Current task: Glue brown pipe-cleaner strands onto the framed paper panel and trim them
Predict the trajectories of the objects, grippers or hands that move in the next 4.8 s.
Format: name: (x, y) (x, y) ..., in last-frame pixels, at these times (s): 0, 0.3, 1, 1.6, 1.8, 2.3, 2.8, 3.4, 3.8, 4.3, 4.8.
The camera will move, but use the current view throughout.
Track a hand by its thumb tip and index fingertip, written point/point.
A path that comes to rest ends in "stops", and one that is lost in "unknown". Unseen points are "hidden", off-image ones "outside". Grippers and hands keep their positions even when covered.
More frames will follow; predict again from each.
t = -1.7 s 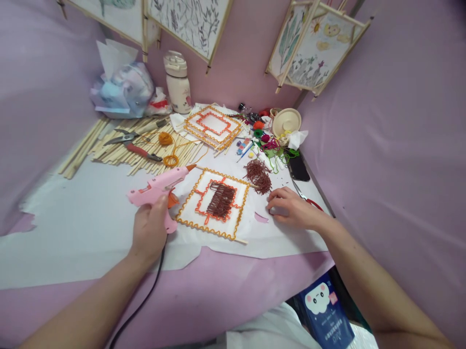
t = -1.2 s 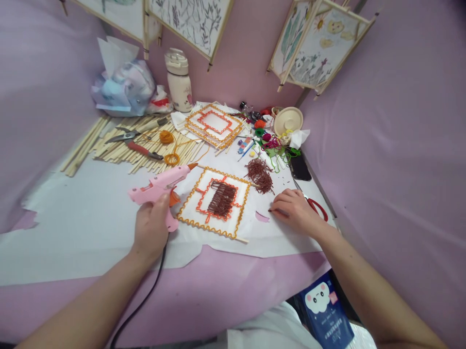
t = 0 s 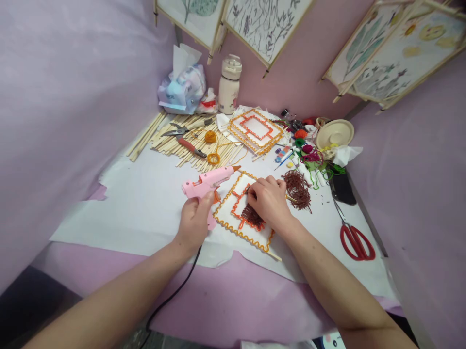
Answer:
left hand: (211, 192)/(213, 209) (213, 192)/(214, 206) (213, 192)/(214, 208) (212, 193)/(211, 210) (213, 192)/(211, 209) (213, 192)/(212, 209) (212, 192)/(211, 210) (213, 192)/(212, 211) (214, 192)/(213, 206) (213, 190)/(218, 201) (217, 191)/(214, 207)
right hand: (253, 192)/(252, 199) (253, 192)/(253, 199) (252, 200)/(245, 199) (251, 201)/(245, 198) (249, 202)/(244, 199) (250, 202)/(245, 198) (251, 201)/(247, 198) (251, 201)/(247, 197) (250, 201)/(246, 197) (253, 200)/(248, 197) (316, 197)/(316, 195)

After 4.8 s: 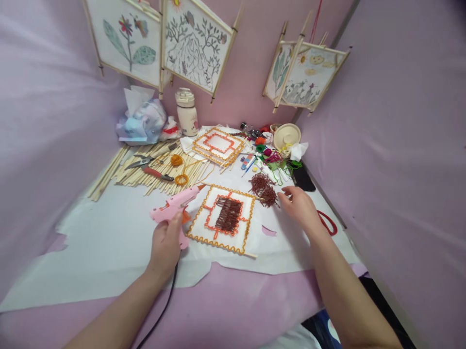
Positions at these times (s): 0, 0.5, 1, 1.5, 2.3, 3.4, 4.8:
small bunch of brown strands: (270, 196) (283, 189) (277, 197) (275, 196) stops
brown pipe-cleaner strand: hidden hidden hidden hidden (279, 206) (263, 212) (262, 213)
right hand: (278, 194)/(279, 192) (288, 190)/(285, 187) (284, 196)/(281, 198) (283, 197)/(281, 199) (283, 200)/(283, 204) (269, 212)/(269, 217) (269, 212)/(268, 218)

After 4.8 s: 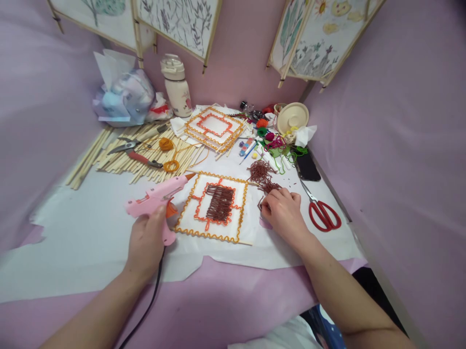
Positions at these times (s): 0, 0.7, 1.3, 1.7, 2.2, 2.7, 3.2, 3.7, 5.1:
pink hot glue gun: (158, 196) (159, 196) (159, 197) (158, 197) (160, 197) (159, 196) (158, 197) (158, 197) (194, 199)
brown pipe-cleaner strand: (260, 204) (259, 202) (260, 203) (260, 202) (290, 187) (285, 187) (276, 196) (282, 198) (257, 218)
left hand: (164, 205)/(164, 229) (165, 204)/(162, 229) (165, 205)/(166, 225) (165, 204)/(168, 223) (167, 205)/(170, 222) (167, 205)/(170, 222) (166, 206)/(161, 229) (166, 207)/(163, 229) (214, 209)/(208, 210)
right hand: (267, 203)/(265, 209) (264, 205)/(264, 211) (265, 206)/(265, 209) (268, 203)/(267, 210) (287, 187)/(286, 188) (286, 184)/(289, 186) (283, 183)/(286, 185) (286, 192)/(289, 195) (254, 213)/(256, 214)

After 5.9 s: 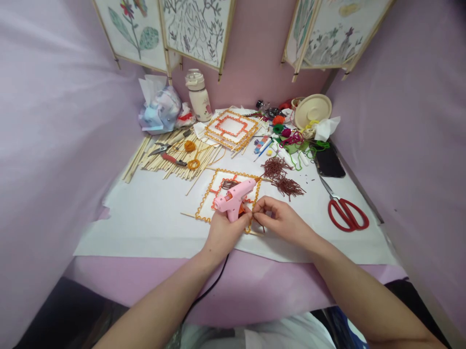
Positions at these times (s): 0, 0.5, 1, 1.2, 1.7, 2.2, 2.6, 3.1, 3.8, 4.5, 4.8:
pink hot glue gun: (234, 197) (220, 192) (219, 194) (219, 194) (196, 195) (213, 208) (223, 212) stops
brown pipe-cleaner strand: (257, 219) (243, 209) (244, 208) (244, 207) (246, 203) (237, 203) stops
left hand: (251, 212)/(249, 213) (240, 205)/(236, 206) (242, 205)/(237, 207) (241, 205)/(237, 206) (208, 202)/(213, 211) (213, 217)/(210, 222) (214, 220)/(217, 221) (215, 221)/(215, 223) stops
right hand: (255, 215)/(255, 216) (269, 199)/(268, 193) (245, 208)/(245, 206) (246, 207)/(246, 209) (250, 202)/(248, 205) (238, 202)/(239, 206) (240, 205)/(237, 207) stops

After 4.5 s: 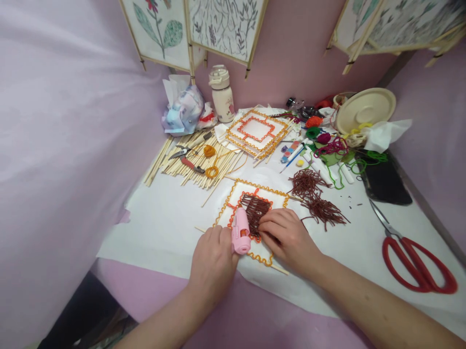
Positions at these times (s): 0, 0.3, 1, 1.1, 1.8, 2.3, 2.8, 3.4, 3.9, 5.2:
pink hot glue gun: (241, 231) (241, 231) (240, 233) (240, 233) (239, 236) (222, 241) (203, 209) stops
brown pipe-cleaner strand: (259, 230) (259, 230) (259, 230) (259, 231) (259, 229) (259, 227) (246, 208) (242, 203) stops
left hand: (233, 241)/(232, 245) (235, 241)/(231, 245) (231, 243)/(230, 250) (231, 243)/(230, 250) (228, 246)/(229, 253) (225, 253)/(218, 261) (212, 218)/(215, 224) stops
right hand: (261, 231)/(258, 233) (260, 231)/(258, 233) (261, 231)/(258, 234) (262, 231)/(258, 234) (261, 231)/(258, 233) (264, 229)/(260, 231) (248, 206)/(248, 214) (247, 203)/(248, 210) (245, 204)/(248, 208) (243, 211)/(240, 211)

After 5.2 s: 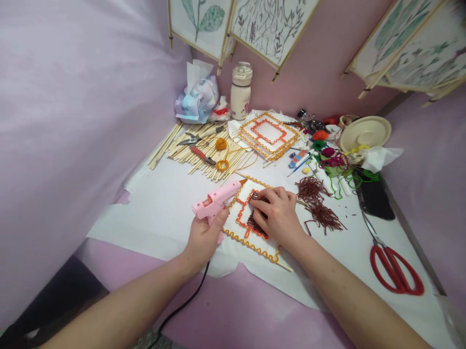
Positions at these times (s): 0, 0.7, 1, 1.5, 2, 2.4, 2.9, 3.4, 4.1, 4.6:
brown pipe-cleaner strand: (307, 226) (307, 226) (307, 226) (307, 226) (305, 221) (306, 220) (277, 210) (252, 200) stops
right hand: (253, 207)/(250, 206) (253, 207)/(250, 207) (253, 207)/(251, 209) (319, 210)/(315, 210) (311, 226)/(309, 221) (313, 221)/(310, 226) (282, 210)/(281, 215) (253, 201)/(255, 208) (253, 210)/(249, 210) (253, 209)/(249, 207)

